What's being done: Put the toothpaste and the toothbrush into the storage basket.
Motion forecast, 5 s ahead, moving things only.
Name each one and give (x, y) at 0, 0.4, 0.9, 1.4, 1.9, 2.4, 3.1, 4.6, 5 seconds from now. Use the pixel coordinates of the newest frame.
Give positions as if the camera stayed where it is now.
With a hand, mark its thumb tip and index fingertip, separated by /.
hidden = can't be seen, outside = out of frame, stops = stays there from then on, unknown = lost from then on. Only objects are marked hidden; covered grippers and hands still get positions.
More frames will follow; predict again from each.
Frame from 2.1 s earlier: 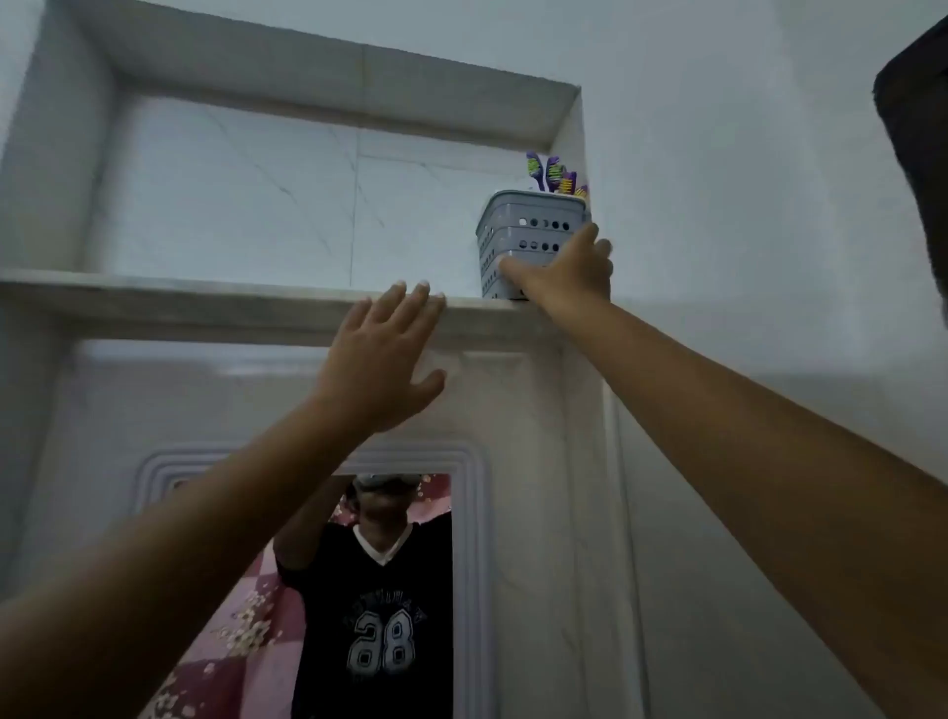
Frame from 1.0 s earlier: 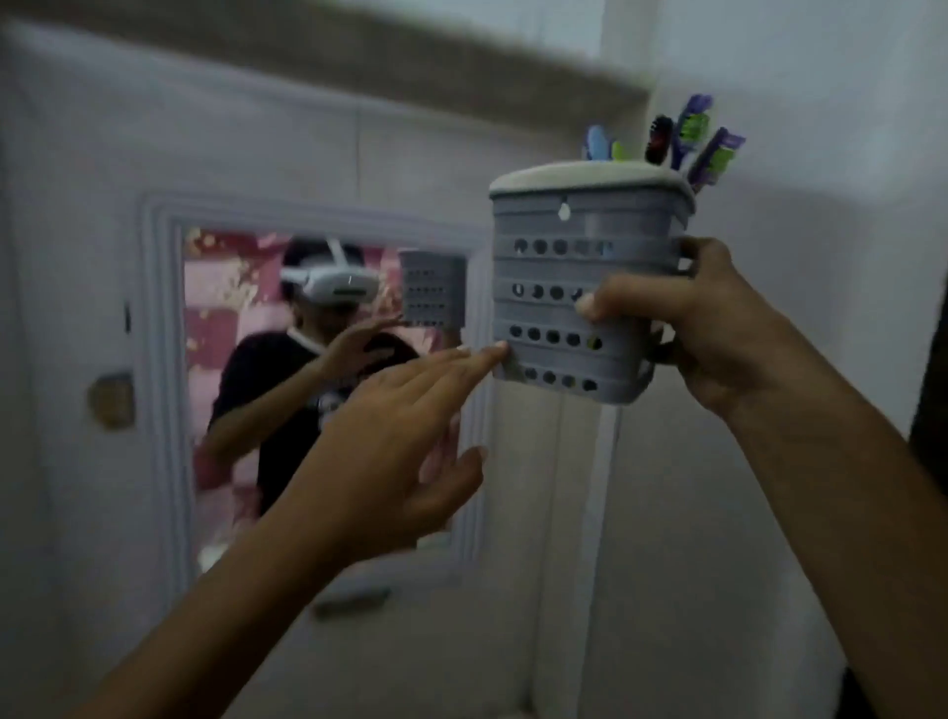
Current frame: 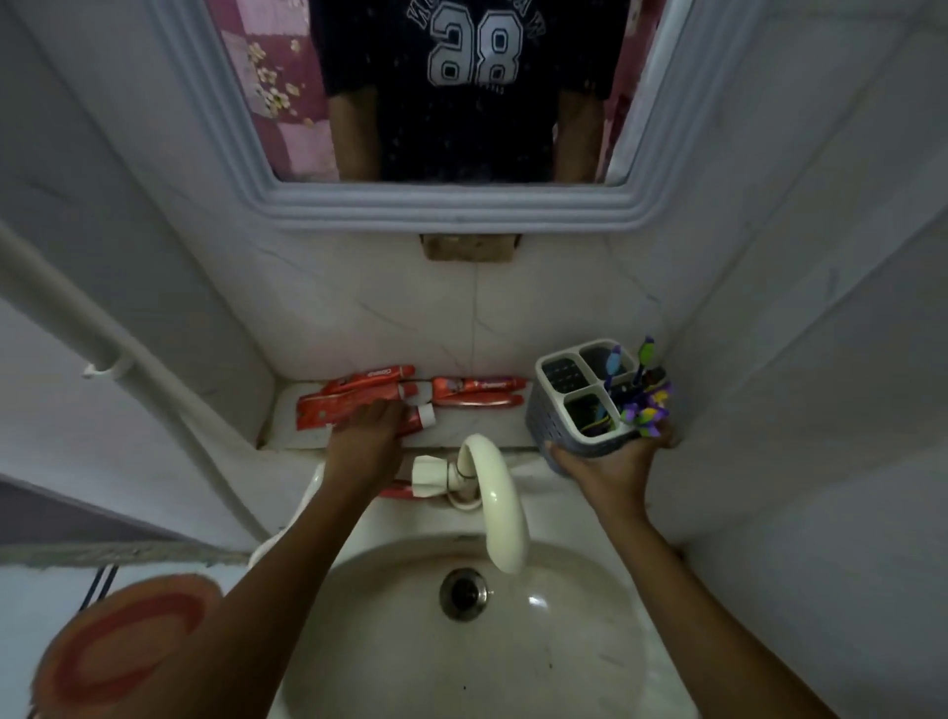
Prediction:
red toothpaste tube with white cap: (403, 422) (413, 417) (530, 310) (554, 374) (555, 372) (568, 373) stops
slim red toothpaste tube: (477, 400) (477, 400) (477, 400) (477, 400) (477, 404) (546, 344) (550, 348) hidden hidden
small red toothpaste tube: (478, 384) (478, 384) (478, 384) (478, 384) (478, 384) (478, 384) (478, 384) (546, 351) hidden
left hand: (388, 443)/(397, 418) (406, 454)/(406, 410) (546, 357)/(553, 351) (466, 382)/(473, 366) (453, 405)/(457, 388) (530, 310)/(532, 304) (538, 321)/(535, 311) (543, 342)/(549, 315) (524, 339)/(526, 328)
right hand: (542, 442)/(619, 405) (547, 450)/(617, 409) (541, 444)/(610, 407) (544, 445)/(616, 399) (544, 450)/(606, 399) (545, 443)/(609, 398) (542, 441)/(611, 395) (542, 442)/(615, 395) (540, 446)/(593, 404)

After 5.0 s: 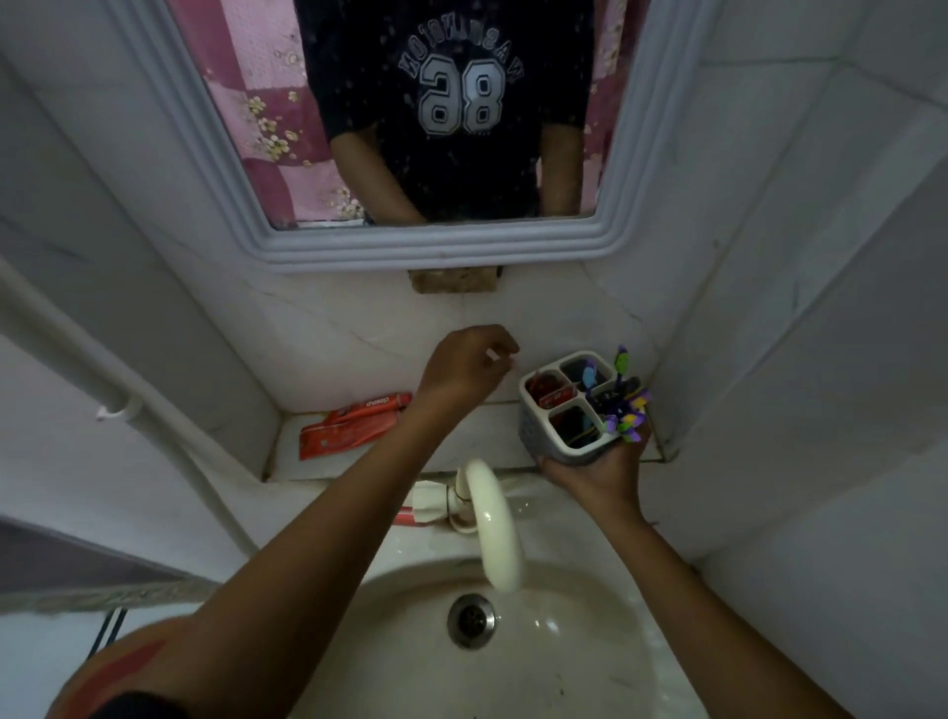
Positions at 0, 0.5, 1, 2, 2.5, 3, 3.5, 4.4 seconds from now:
large flattened red toothpaste tube: (345, 433) (373, 432) (407, 413) (577, 352) (573, 350) (574, 352) stops
narrow red toothpaste tube: (367, 406) (367, 406) (367, 406) (367, 406) (397, 420) (537, 412) (571, 432) (566, 439)
thin red toothpaste tube: (404, 516) (404, 516) (404, 516) (404, 516) (404, 516) (404, 516) (404, 516) (379, 428)
left hand: (513, 363)/(515, 352) (386, 450)/(369, 410) (398, 426)/(405, 401) (488, 343)/(508, 319) (394, 438)/(390, 413) (536, 412)/(546, 393) (431, 421)/(440, 409) (371, 440)/(377, 413)

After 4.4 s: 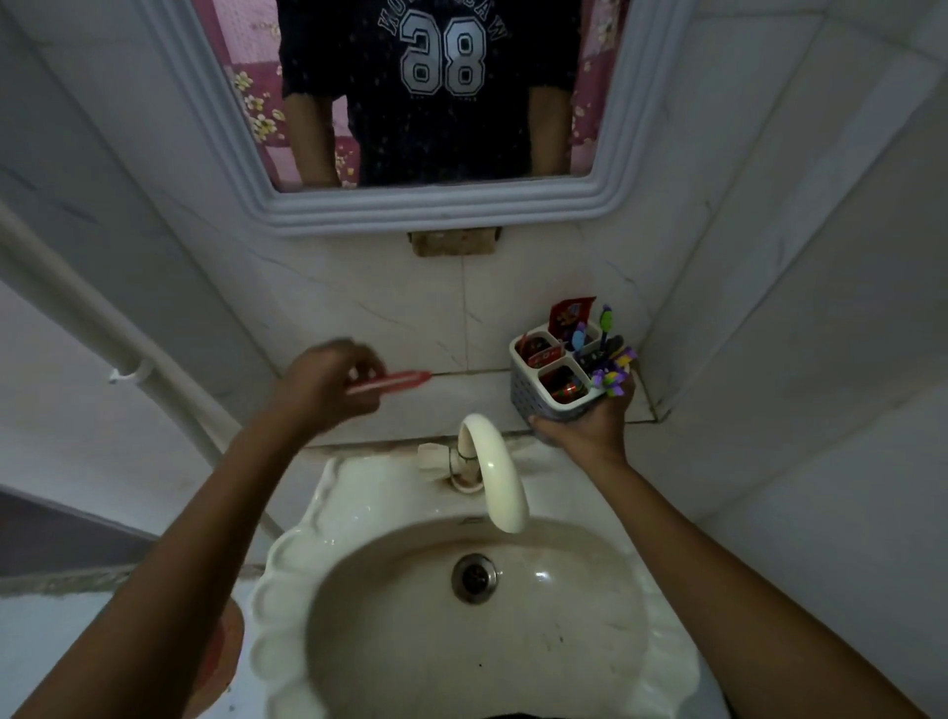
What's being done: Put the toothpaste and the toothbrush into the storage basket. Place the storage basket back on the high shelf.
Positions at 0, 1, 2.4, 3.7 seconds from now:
thin red toothpaste tube: (385, 384) (555, 374) hidden hidden
left hand: (375, 401)/(380, 376) (500, 389)/(511, 357) unknown

